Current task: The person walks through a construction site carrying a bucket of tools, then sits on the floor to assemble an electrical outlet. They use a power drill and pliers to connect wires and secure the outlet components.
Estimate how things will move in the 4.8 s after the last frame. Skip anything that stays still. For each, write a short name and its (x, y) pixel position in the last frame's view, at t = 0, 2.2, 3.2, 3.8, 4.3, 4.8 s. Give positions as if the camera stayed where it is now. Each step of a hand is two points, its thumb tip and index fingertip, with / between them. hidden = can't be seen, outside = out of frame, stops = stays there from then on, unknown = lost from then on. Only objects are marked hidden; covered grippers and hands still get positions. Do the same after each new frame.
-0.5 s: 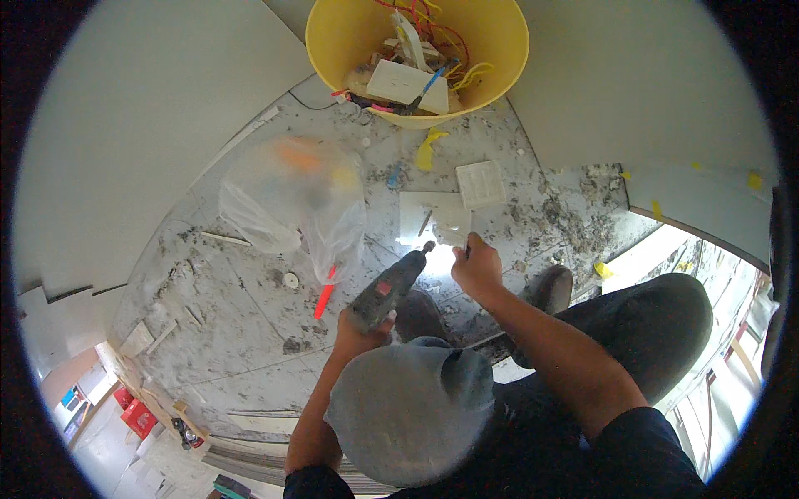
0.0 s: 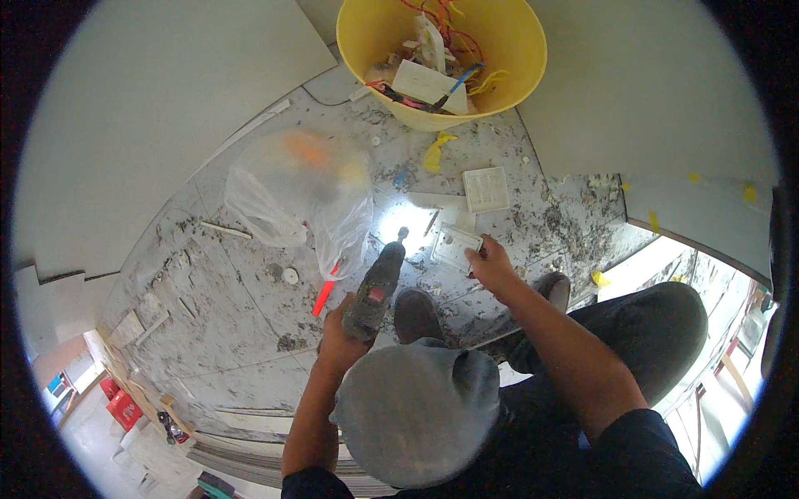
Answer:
cordless drill with orange battery: (373, 294) (355, 277) (354, 277) (373, 301) (394, 315) (391, 303)
black-handled pliers: hidden (353, 363) (454, 253) stops
white electrical outlet: (456, 247) (475, 245) (467, 237) (485, 237) stops
thin screwdriver bit: (431, 222) (431, 222) (431, 222) (431, 222) (431, 222) (452, 217)
short dark drill bit: (402, 235) (393, 212) (384, 219) (406, 226) (419, 244) (406, 245)
left hand: (377, 319)/(370, 299) (376, 371)/(353, 356) (374, 287)/(361, 266) (362, 317)/(364, 281) (395, 330)/(384, 303) (386, 320)/(378, 305)
right hand: (464, 250)/(471, 249) (483, 254)/(487, 228) (481, 223)/(491, 209) (380, 247)/(386, 261) (397, 248)/(394, 260) (438, 223)/(445, 228)

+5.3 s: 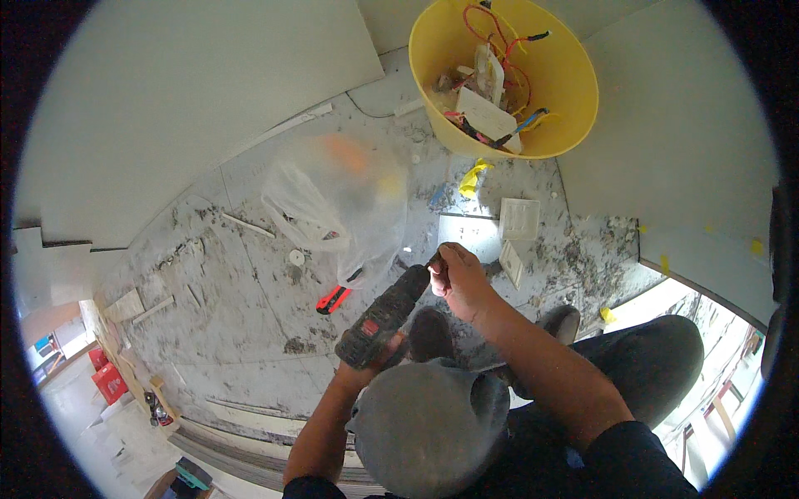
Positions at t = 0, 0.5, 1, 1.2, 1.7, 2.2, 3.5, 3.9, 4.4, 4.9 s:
cordless drill with orange battery: (378, 322) (387, 317) (392, 312) (389, 314) (399, 303) (419, 308) (412, 310) stops
white electrical outlet: (512, 263) (512, 263) (512, 263) (512, 263) (512, 263) (518, 252) (406, 286) hidden hidden hidden
translucent plastic bag of supplies: (337, 201) (337, 201) (337, 201) (337, 201) (337, 201) (337, 201) (336, 201) (339, 193) (331, 195) (361, 202)
thin screwdriver bit: (433, 261) (436, 250) (439, 238) (440, 232) (418, 239) (442, 233) hidden hidden (419, 249) (419, 249)
left hand: (401, 340)/(396, 328) (409, 339)/(404, 329) (407, 325)/(404, 312) (409, 324)/(405, 317) (398, 332)/(393, 303) (432, 313)/(429, 282) (345, 261)/(336, 240) (305, 230)/(286, 198) (275, 239)/(259, 221) (355, 216)/(355, 201)
right hand: (442, 248)/(439, 259) (440, 243)/(431, 254) (434, 226)/(425, 240) (443, 221)/(432, 242) (516, 276)/(502, 290) (534, 253)/(531, 250) (462, 263)/(458, 254) (377, 281)/(377, 269) (405, 233)/(406, 221) (448, 231)/(445, 215)

